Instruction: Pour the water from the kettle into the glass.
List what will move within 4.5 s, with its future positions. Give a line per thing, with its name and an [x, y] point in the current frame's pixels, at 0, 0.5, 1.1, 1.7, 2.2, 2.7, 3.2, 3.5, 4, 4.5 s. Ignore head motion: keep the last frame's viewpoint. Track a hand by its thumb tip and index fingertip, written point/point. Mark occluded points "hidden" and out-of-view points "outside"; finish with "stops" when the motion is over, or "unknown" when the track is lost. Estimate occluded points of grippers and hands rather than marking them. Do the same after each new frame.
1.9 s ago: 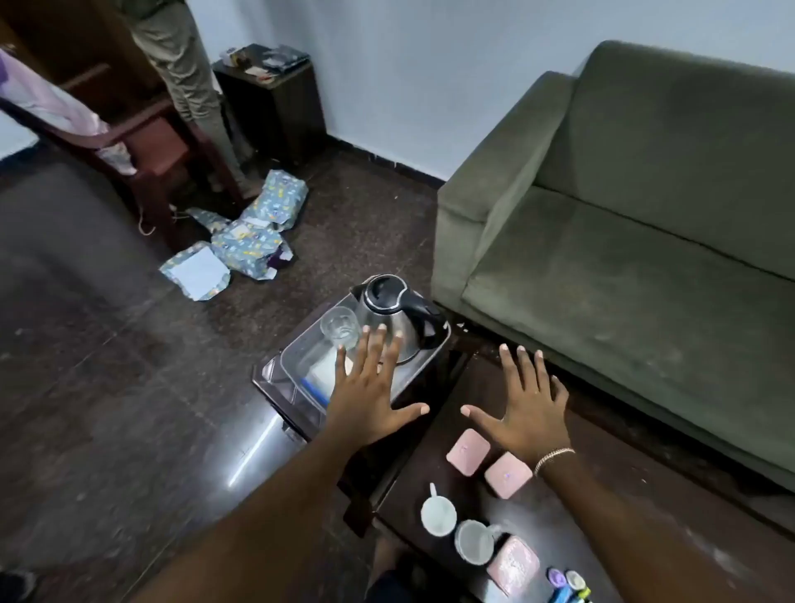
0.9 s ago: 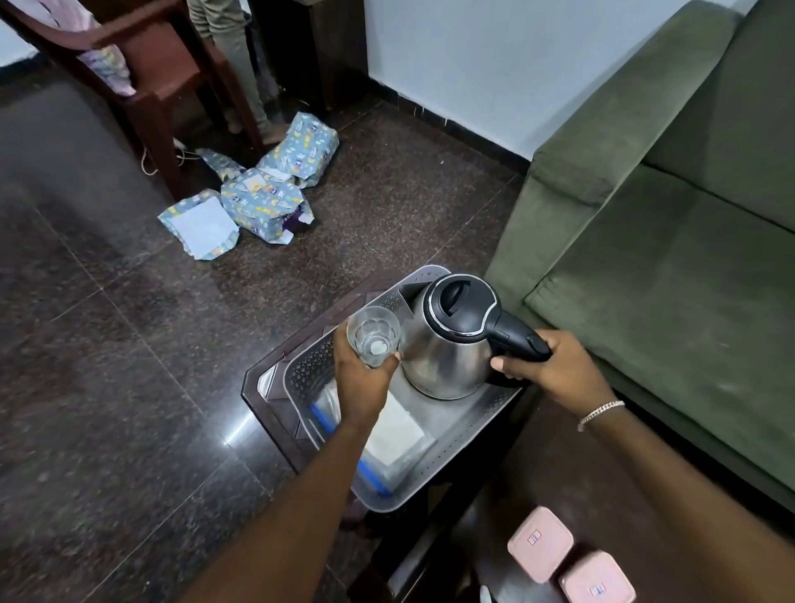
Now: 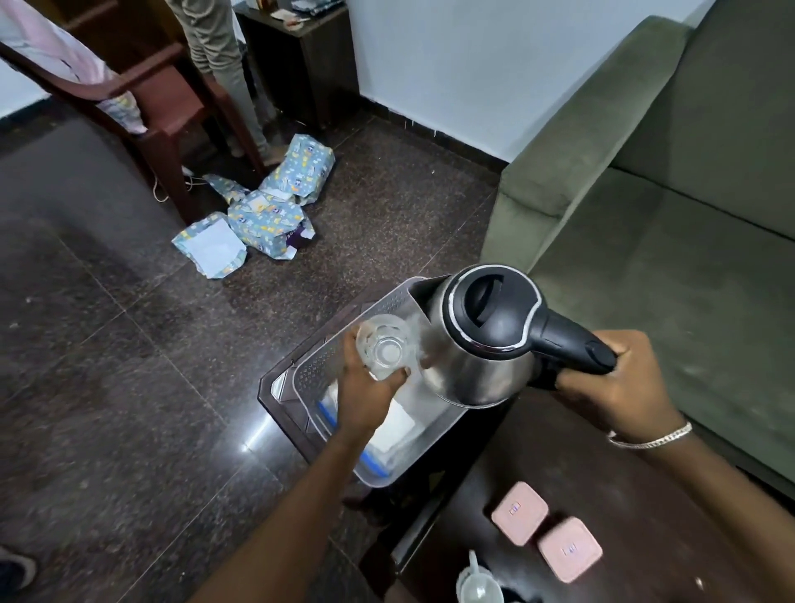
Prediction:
steel electric kettle: [484, 333] [723, 482] outside outside outside outside outside outside outside outside
clear drinking glass: [385, 346] [578, 509] outside outside outside outside outside outside outside outside
left hand: [410, 373]/[371, 330] [586, 561]/[577, 478] outside/[642, 588] outside/[650, 600] stops
right hand: [560, 382]/[580, 380] outside outside outside outside outside outside outside outside outside

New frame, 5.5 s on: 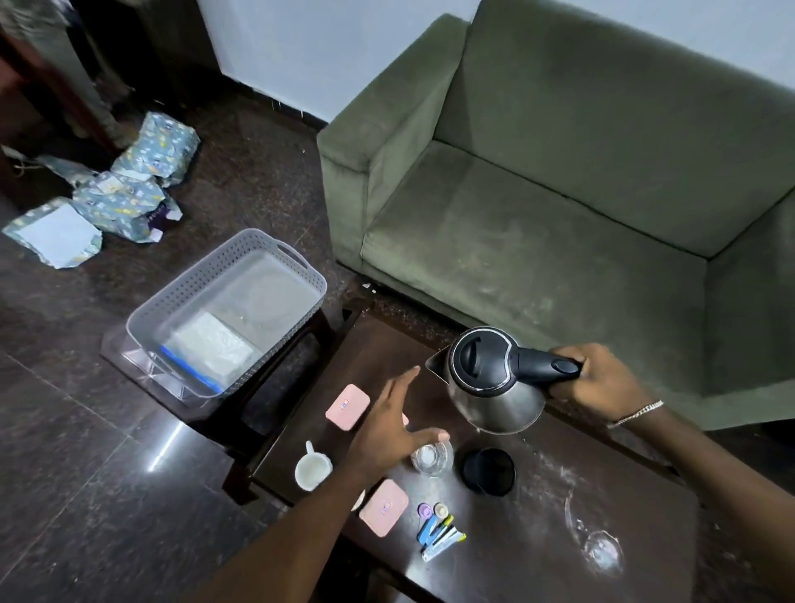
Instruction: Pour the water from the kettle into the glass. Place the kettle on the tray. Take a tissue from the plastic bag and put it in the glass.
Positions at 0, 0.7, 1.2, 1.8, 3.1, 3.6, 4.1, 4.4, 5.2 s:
steel electric kettle: [492, 379] [354, 282] [259, 255] [251, 271] [255, 278] stops
clear zip bag with blue seal: [209, 351] [209, 351] [209, 351] [209, 351] [202, 336] [181, 329] [206, 336] [258, 322] [470, 295]
white tissue: [211, 344] [211, 344] [211, 344] [211, 344] [204, 327] [180, 316] [203, 313] [264, 288] [471, 281]
left hand: [449, 434]/[418, 367] [329, 321]/[306, 255] [231, 286]/[212, 234] [226, 298]/[208, 257] [186, 330]/[175, 335] [188, 320]/[180, 329] [211, 340]/[203, 339] [257, 321]/[251, 328] [400, 267]/[438, 247]
right hand: [560, 395]/[565, 383] [410, 291]/[409, 283] [300, 262]/[290, 249] [283, 269]/[266, 256] [190, 361]/[202, 340] [193, 345]/[198, 340] [204, 335]/[202, 312] [251, 327]/[265, 324] [503, 285]/[507, 283]

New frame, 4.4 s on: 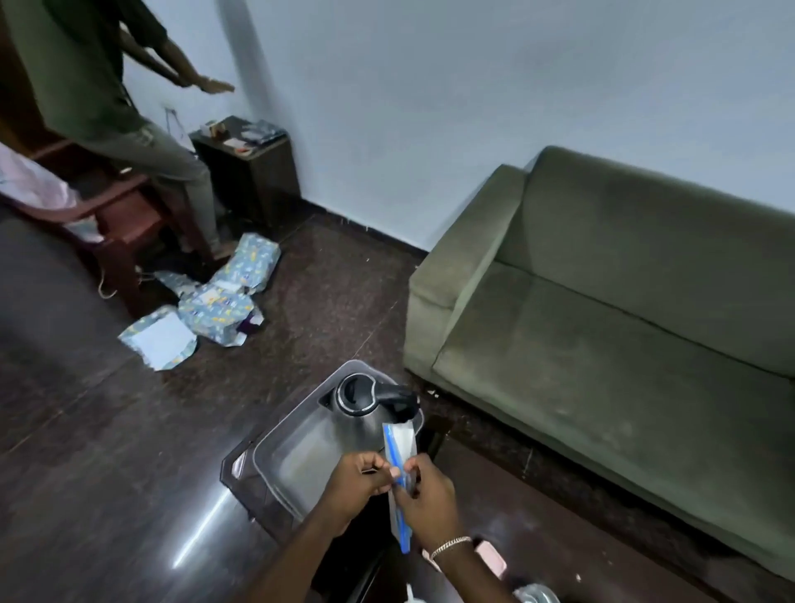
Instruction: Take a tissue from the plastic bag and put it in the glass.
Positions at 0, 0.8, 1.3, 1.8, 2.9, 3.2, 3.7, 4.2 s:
clear zip bag with blue seal: [400, 479] [640, 504] [715, 533] outside outside outside outside outside
white tissue: [404, 445] [639, 490] [715, 521] outside [664, 583] outside outside outside
left hand: [396, 476]/[391, 482] [557, 461]/[584, 438] [645, 482]/[676, 447] [675, 537]/[720, 499] [604, 572]/[616, 526] [574, 568]/[595, 527] [557, 588]/[577, 548] outside/[582, 563]
right hand: [395, 484]/[408, 483] [662, 492]/[671, 496] [759, 509]/[720, 501] [701, 540]/[680, 551] [645, 575]/[660, 489] outside/[682, 570] outside outside

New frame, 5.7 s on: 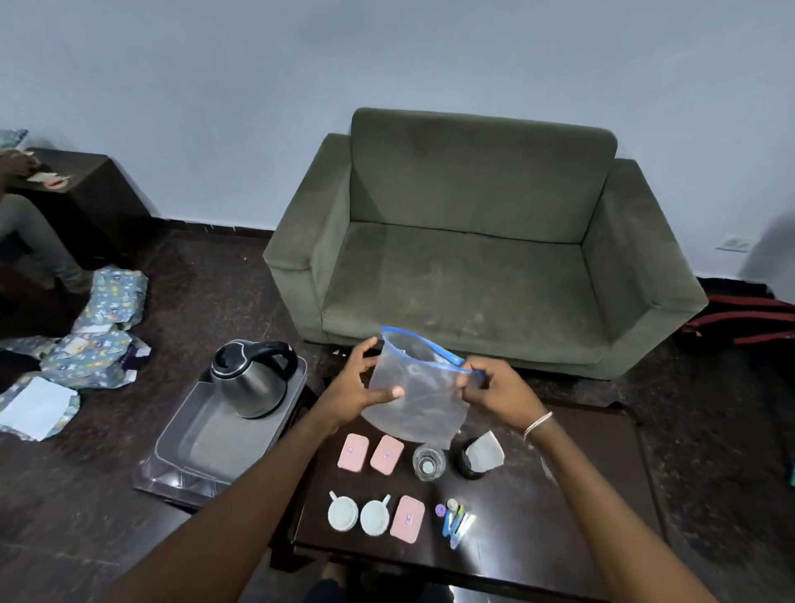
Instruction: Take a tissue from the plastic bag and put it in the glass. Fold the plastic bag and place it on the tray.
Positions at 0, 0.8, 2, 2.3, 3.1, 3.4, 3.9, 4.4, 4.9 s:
clear zip bag with blue seal: [417, 390] [428, 410] [412, 418] [375, 405] [260, 430] [234, 438] [217, 447] [223, 458] [225, 444]
left hand: [402, 392]/[380, 346] [408, 402]/[400, 364] [364, 396]/[367, 397] [356, 409]/[351, 388] [234, 452]/[235, 416] [206, 455]/[211, 418] [194, 452]/[207, 419] [206, 451]/[225, 430] [207, 454]/[223, 418]
right hand: [462, 395]/[462, 388] [461, 399]/[465, 367] [441, 397]/[440, 384] [398, 404]/[394, 388] [295, 438]/[280, 415] [265, 444]/[254, 423] [235, 447]/[242, 440] [228, 460]/[223, 443] [238, 455]/[236, 452]

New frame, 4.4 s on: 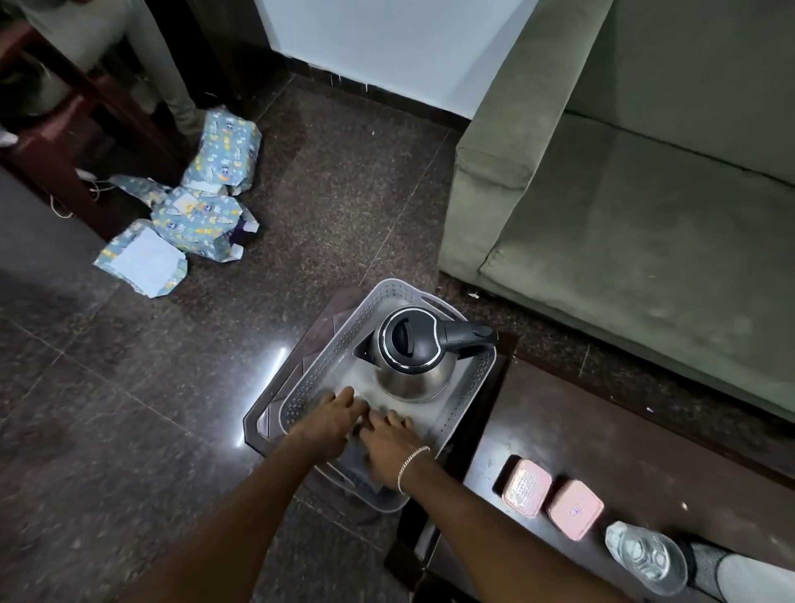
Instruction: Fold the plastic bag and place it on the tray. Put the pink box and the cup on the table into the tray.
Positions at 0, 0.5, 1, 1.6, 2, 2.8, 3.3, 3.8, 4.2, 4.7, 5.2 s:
clear zip bag with blue seal: [360, 454] [362, 431] [363, 438] [338, 419] stops
pink lidded box: [527, 487] [527, 487] [527, 487] [527, 487] [531, 492] [376, 445] [358, 440] stops
pink lidded box: [575, 509] [575, 509] [575, 509] [566, 508] [561, 508] [429, 478] [386, 462] [389, 460] [398, 464] stops
left hand: [338, 435]/[362, 410] [339, 439]/[362, 392] [355, 449]/[361, 394] [521, 523]/[530, 468] [517, 516]/[543, 460] [362, 482]/[391, 414] [339, 467]/[370, 415] [337, 463]/[377, 401] [416, 525]/[434, 449] outside/[516, 551] [514, 601]/[506, 557]
right hand: [370, 467]/[363, 435] [383, 462]/[377, 451] [396, 470]/[392, 454] [572, 535]/[578, 510] [569, 532]/[585, 481] [419, 510]/[445, 436] [377, 487]/[403, 428] [379, 491]/[405, 419] [475, 529]/[498, 472] outside/[573, 598] outside/[563, 593]

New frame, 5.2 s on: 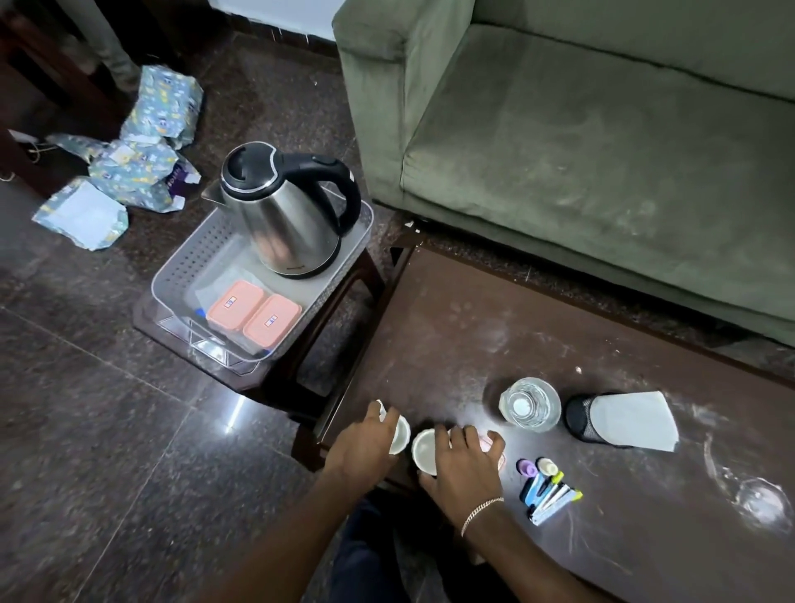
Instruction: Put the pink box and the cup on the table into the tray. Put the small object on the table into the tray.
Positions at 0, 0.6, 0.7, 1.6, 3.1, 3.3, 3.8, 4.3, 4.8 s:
pink lidded box: [489, 448] [489, 448] [489, 448] [489, 448] [489, 448] [489, 448] [489, 477] [477, 469] [329, 373]
small white cup: [394, 433] [299, 340] [268, 312] [226, 240] stops
small white cup: [427, 451] [357, 361] [333, 330] [297, 283] stops
bunch of white pens with yellow caps: [554, 501] [554, 501] [554, 501] [554, 501] [554, 501] [554, 501] [550, 500] [560, 507] [405, 394]
left hand: [395, 454]/[390, 417] [299, 369]/[295, 316] [267, 342]/[261, 286] [207, 259]/[223, 226] [395, 404]/[395, 368] [451, 478]/[468, 420] [460, 496]/[504, 443] [449, 486]/[492, 436] [306, 424]/[345, 354]
right hand: [426, 486]/[444, 444] [352, 385]/[373, 342] [325, 352]/[348, 308] [293, 305]/[316, 273] [494, 432]/[500, 412] [558, 485]/[561, 471] [518, 529]/[565, 480] [533, 527]/[573, 485] [384, 436]/[421, 376]

